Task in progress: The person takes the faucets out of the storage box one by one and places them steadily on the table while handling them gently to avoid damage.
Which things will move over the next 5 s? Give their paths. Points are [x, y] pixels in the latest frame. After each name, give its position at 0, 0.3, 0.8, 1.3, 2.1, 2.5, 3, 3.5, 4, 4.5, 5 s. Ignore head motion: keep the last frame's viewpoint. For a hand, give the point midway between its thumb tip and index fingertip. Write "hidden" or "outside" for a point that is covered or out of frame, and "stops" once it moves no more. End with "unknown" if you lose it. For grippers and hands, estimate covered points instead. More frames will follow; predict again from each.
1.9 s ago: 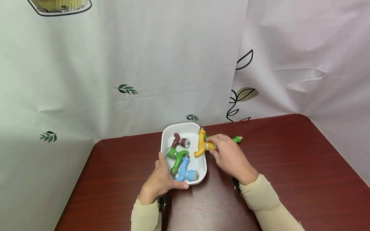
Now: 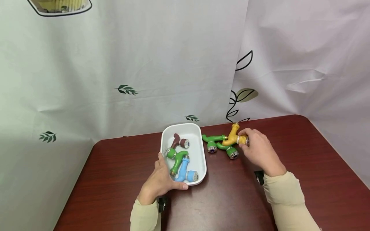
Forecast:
yellow faucet: [234, 137] [237, 138] [242, 138] [246, 139] [247, 142] stops
right hand: [240, 140] [243, 141] [247, 141] [251, 142] [253, 145] [252, 146] [252, 148] [252, 149] [252, 150] [252, 146] [249, 141]

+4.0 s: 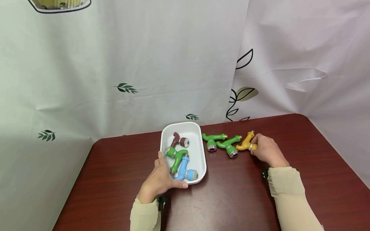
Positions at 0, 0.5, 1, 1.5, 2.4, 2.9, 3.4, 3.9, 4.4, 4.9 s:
right hand: [252, 149] [252, 145] [249, 140] [239, 139] [216, 143] [202, 152] [196, 159] [191, 164] [186, 167] [185, 172]

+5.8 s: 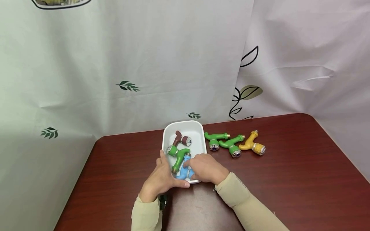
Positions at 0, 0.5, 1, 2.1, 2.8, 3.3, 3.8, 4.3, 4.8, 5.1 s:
light blue faucet: [184, 171] [184, 170] [184, 169] [185, 164] [186, 161] [186, 158] [188, 157] [193, 154] [201, 153] [208, 153]
right hand: [186, 176] [186, 175] [187, 176] [189, 170] [188, 164] [188, 161] [190, 160] [196, 158] [203, 158] [210, 157]

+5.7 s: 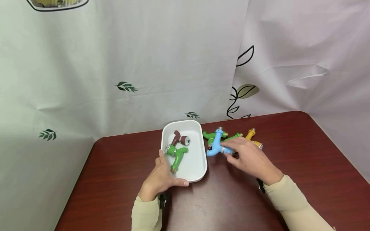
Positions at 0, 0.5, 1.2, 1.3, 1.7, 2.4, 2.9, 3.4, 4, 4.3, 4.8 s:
light blue faucet: [217, 147] [229, 145] [244, 138] [246, 137] [252, 134] [262, 133] [265, 136] [266, 137] stops
right hand: [222, 151] [234, 149] [248, 143] [251, 142] [258, 139] [269, 138] [270, 139] [271, 140] stops

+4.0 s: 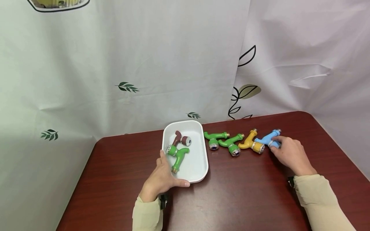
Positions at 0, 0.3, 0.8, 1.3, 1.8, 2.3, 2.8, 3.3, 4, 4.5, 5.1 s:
right hand: [272, 143] [272, 144] [272, 143] [270, 138] [263, 139] [246, 143] [229, 145] [214, 147] [194, 150] [182, 151] [170, 151]

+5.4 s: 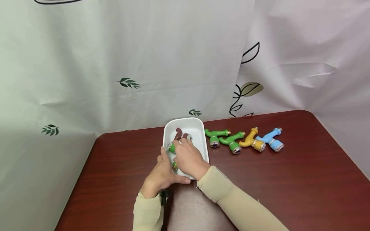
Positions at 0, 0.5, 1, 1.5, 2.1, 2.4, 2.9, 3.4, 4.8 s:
green faucet: [173, 151] [173, 155] [175, 164] [175, 165] [176, 164] [176, 162] [174, 158] [173, 154] [186, 142]
right hand: [171, 152] [168, 148] [165, 148] [164, 149] [168, 148] [168, 147] [170, 144] [169, 138] [181, 132]

